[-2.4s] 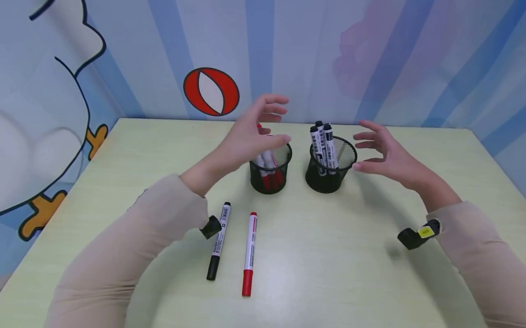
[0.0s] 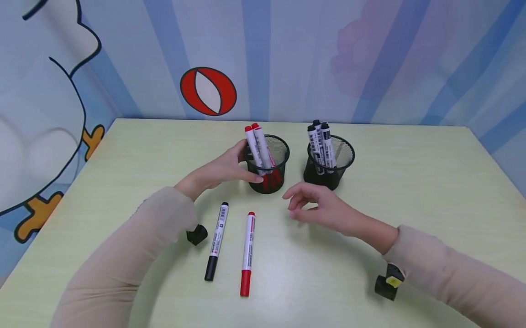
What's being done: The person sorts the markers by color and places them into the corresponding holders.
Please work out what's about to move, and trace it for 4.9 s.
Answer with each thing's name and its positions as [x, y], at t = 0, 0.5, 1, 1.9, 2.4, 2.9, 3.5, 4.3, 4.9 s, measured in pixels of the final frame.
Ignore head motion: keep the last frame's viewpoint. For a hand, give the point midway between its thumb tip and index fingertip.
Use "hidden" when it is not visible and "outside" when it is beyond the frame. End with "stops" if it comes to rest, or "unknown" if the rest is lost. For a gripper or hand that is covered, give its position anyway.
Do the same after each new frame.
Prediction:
red-capped white marker: [247, 254] [247, 254] [247, 254] [247, 254] [247, 254] [247, 254] [248, 254] [261, 251] [269, 249]
right hand: [286, 203] [276, 208] [268, 203] [256, 211] [252, 212] [246, 214] [242, 216] [247, 218] [252, 214]

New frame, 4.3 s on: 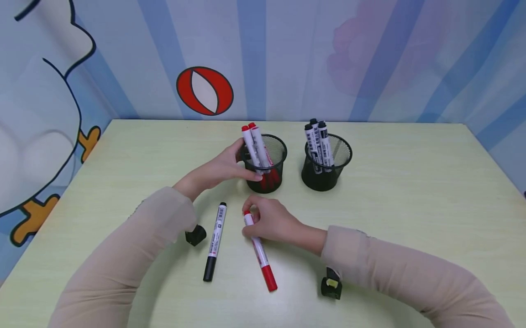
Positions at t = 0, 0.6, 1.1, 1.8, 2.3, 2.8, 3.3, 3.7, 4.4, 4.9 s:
red-capped white marker: [260, 251] [268, 249] [272, 248] [271, 243] [273, 238] [273, 229] [271, 221] [274, 208] [281, 182] [287, 169]
right hand: [245, 218] [251, 214] [254, 212] [256, 205] [257, 199] [259, 190] [258, 182] [263, 172] [272, 147] [279, 134]

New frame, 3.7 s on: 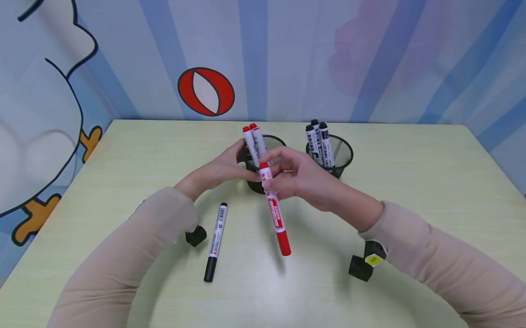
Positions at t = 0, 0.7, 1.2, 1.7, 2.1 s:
red-capped white marker: [275, 209] [282, 183] [289, 169] [292, 160] [293, 151]
right hand: [264, 173] [273, 148] [280, 135] [285, 127] [286, 119]

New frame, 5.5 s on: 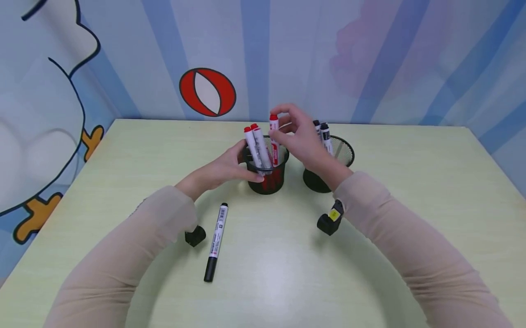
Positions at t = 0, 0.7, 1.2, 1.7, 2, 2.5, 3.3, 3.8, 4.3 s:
left hand: [261, 158] [261, 157] [260, 157] [260, 157] [253, 158] [245, 160] [226, 175] [221, 183] [218, 194]
right hand: [270, 126] [265, 135] [265, 135] [268, 132] [272, 126] [288, 118] [316, 118] [335, 121] [345, 132]

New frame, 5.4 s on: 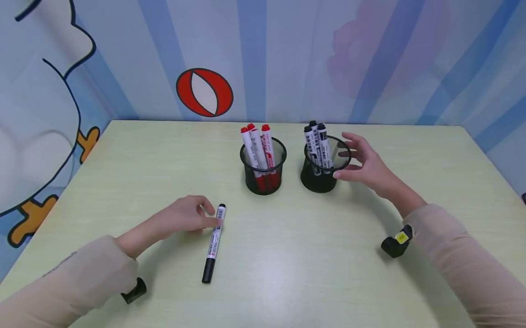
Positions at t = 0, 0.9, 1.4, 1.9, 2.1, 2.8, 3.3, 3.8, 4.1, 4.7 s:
black-capped white marker: [215, 243] [214, 243] [207, 239] [209, 232] [211, 226] [214, 202] [221, 193] [227, 188] [234, 186] [241, 184]
left hand: [220, 215] [222, 221] [223, 220] [225, 213] [226, 205] [225, 181] [230, 172] [236, 168] [241, 166] [247, 164]
right hand: [332, 153] [321, 158] stops

